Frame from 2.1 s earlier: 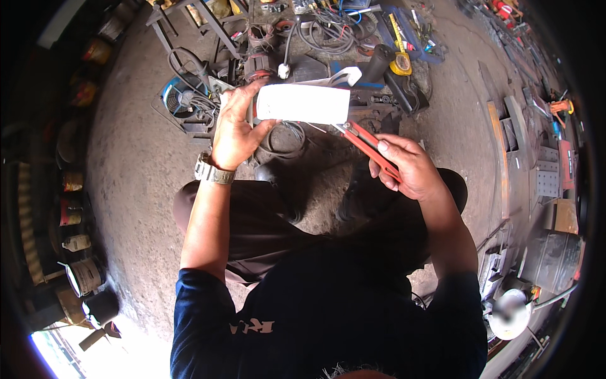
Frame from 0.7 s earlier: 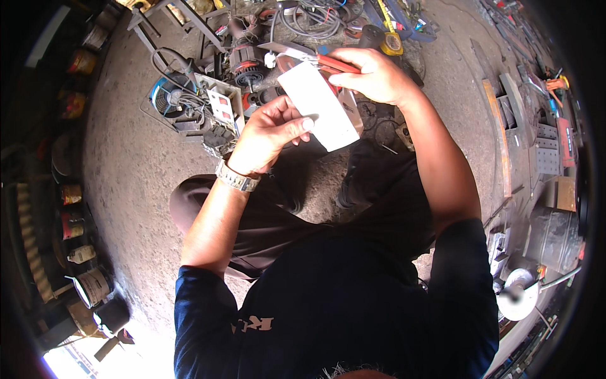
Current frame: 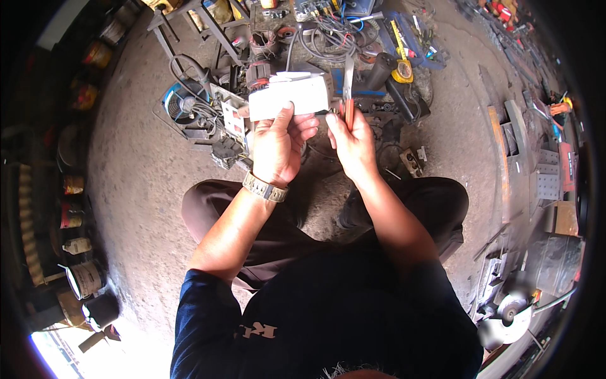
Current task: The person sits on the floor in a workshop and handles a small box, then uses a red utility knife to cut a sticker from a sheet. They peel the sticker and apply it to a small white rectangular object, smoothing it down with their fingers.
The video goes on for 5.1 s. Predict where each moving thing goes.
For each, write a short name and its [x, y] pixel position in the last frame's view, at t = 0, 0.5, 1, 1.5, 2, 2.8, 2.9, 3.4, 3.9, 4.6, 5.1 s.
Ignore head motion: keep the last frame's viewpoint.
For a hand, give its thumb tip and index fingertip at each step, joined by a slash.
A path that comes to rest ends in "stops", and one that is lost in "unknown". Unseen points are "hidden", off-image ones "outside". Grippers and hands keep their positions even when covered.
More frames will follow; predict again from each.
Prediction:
small white and red cardboard box: [289, 97] [270, 101] [272, 100] [271, 99] [271, 102] [274, 107] [272, 105] [272, 105] [271, 99] [269, 101] [275, 99]
red utility knife: [348, 104] [331, 121] [321, 134] [326, 132] [324, 134] [325, 130] [322, 126] [322, 126] [310, 118] [314, 130] [323, 126]
left hand: [289, 107]/[293, 103] [279, 107]/[279, 102] [280, 107]/[282, 103] [284, 107]/[284, 104] [286, 106]/[287, 104] [292, 110]/[292, 107] [291, 110]/[290, 106] [292, 110]/[289, 104] [285, 110]/[281, 105] [281, 103]/[276, 97] [289, 102]/[280, 96]
right hand: [329, 115]/[330, 111] [322, 127]/[324, 119] [318, 137]/[319, 121] [322, 135]/[322, 120] [321, 137]/[321, 121] [317, 133]/[318, 118] [316, 131]/[317, 117] [318, 132]/[318, 114] [313, 128]/[314, 115] [313, 137]/[315, 122] [317, 131]/[320, 118]

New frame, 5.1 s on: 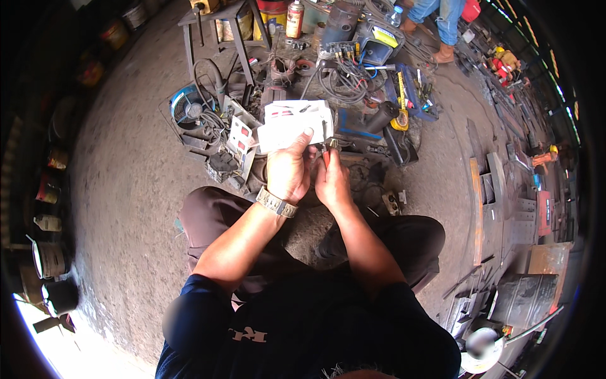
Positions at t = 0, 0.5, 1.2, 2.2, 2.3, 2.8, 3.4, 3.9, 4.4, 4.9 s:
small white and red cardboard box: [294, 124] [292, 119] [293, 122] [287, 120] [294, 124] [295, 123] [288, 123] [295, 131] [296, 138] [295, 144]
red utility knife: [326, 156] [329, 159] [326, 160] [322, 156] [326, 151] [326, 151] [334, 156] [335, 174] [329, 183] [350, 186]
left hand: [306, 129]/[298, 122] [303, 127]/[297, 121] [304, 128]/[299, 124] [303, 129]/[299, 125] [306, 130]/[302, 126] [308, 132]/[302, 122] [296, 135]/[293, 125] [302, 158]/[305, 142] [293, 144]/[291, 135] [292, 137]/[291, 127]
right hand: [319, 160]/[325, 149] [323, 162]/[327, 151] [318, 163]/[322, 152] [316, 163]/[319, 152] [317, 158]/[321, 146] [319, 156]/[321, 145] [323, 161]/[323, 153] [329, 185]/[331, 176] [325, 192]/[325, 180] [356, 197]/[354, 171]

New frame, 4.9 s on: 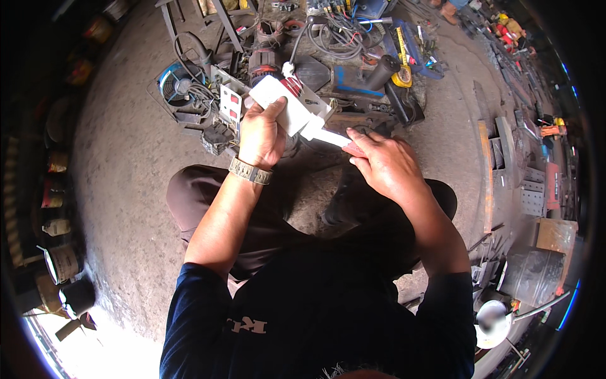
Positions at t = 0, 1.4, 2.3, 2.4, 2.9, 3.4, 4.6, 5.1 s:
small white and red cardboard box: [286, 105] [307, 116] [311, 169] [310, 169] [319, 113] [306, 98] [308, 96] [311, 100]
red utility knife: [350, 147] [350, 134] [358, 157] [359, 159] [363, 172] [344, 160] [350, 172] [359, 166]
left hand: [281, 99]/[281, 88] [309, 120]/[284, 61] [323, 149]/[324, 146] [323, 150]/[325, 146] [355, 169]/[343, 162] [319, 105]/[322, 100] [315, 115]/[311, 109] [317, 119]/[314, 114]
right hand: [358, 159]/[354, 130] [346, 142]/[336, 113] [337, 158]/[337, 146] [334, 158]/[336, 152] [352, 120]/[347, 121] [345, 117]/[341, 119] [334, 137]/[331, 136] [346, 133]/[343, 132]

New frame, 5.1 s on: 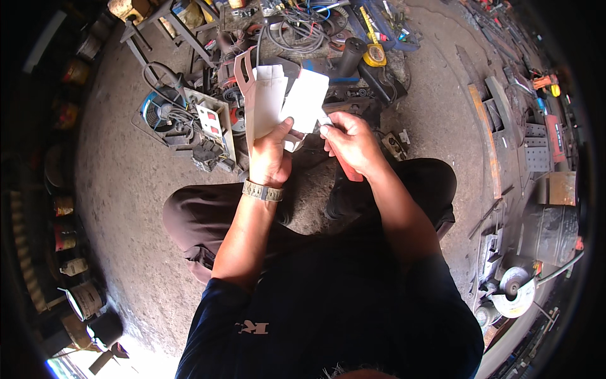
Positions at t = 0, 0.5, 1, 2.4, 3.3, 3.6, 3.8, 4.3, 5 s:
red utility knife: [343, 158] [366, 147] [362, 133] [444, 144] [381, 141] [375, 149] [354, 150] [294, 93] [284, 63]
white rectangular card piece: hidden hidden [342, 99] [435, 114] [352, 113] [334, 123] [290, 101] [262, 98] [285, 94]
left hand: [290, 120]/[286, 115] [282, 124]/[274, 113] [276, 121]/[270, 108] [217, 236]/[222, 237] [234, 138]/[223, 122] [330, 135]/[330, 132] [289, 114]/[290, 112] [260, 111]/[258, 111] [276, 108]/[271, 107]
right hand: [322, 128]/[320, 127] [353, 118]/[352, 114] [363, 95]/[366, 93] [450, 106]/[452, 105] [370, 108]/[373, 104] [361, 120]/[362, 118] [340, 130]/[337, 122] [281, 79]/[282, 66] [293, 72]/[292, 71]

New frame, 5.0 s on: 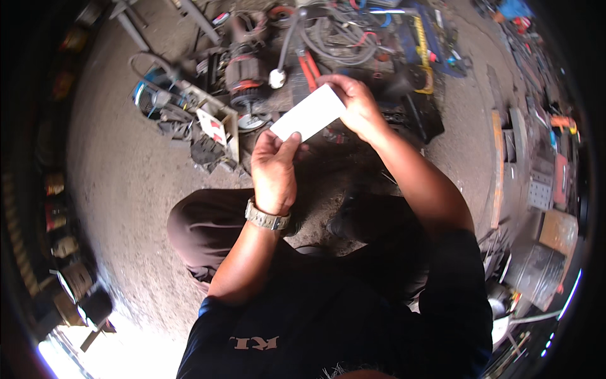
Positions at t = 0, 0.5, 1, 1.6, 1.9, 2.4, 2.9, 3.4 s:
white rectangular card piece: [308, 114] [400, 89] [431, 67] [428, 70] [433, 68] [433, 68] [420, 69] [422, 68]
left hand: [295, 135]/[289, 131] [373, 91]/[374, 88] [362, 88]/[364, 87] [366, 88]/[368, 83] [365, 85]/[367, 80] [367, 87]/[369, 83] [366, 78]/[368, 74] [377, 84]/[379, 73]
right hand: [322, 85]/[318, 80] [411, 87]/[406, 81] [438, 70]/[435, 65] [437, 71]/[432, 65] [442, 69]/[437, 64] [442, 70]/[438, 64] [431, 71]/[425, 66] [433, 72]/[425, 67]

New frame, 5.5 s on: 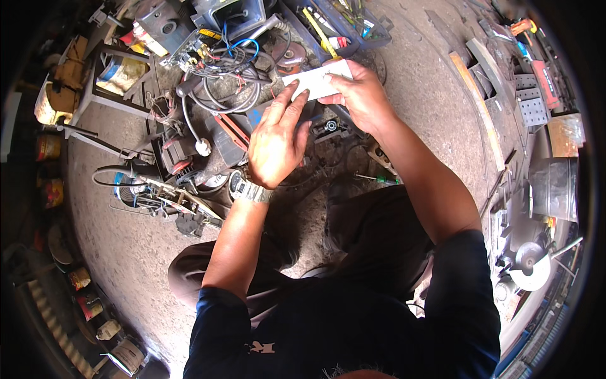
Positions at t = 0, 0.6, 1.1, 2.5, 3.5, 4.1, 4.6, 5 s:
white rectangular card piece: [317, 81] [319, 78] [320, 79] [302, 85] [303, 80] [299, 79] stops
left hand: [306, 124]/[306, 91] [308, 116]/[304, 89] [310, 101]/[303, 79] [304, 100]/[295, 84] [307, 100]/[299, 83] stops
right hand: [327, 74]/[321, 69] [326, 73]/[320, 67] [324, 75]/[319, 70] [313, 105]/[305, 85] [317, 102]/[310, 95] [315, 102]/[312, 95] stops

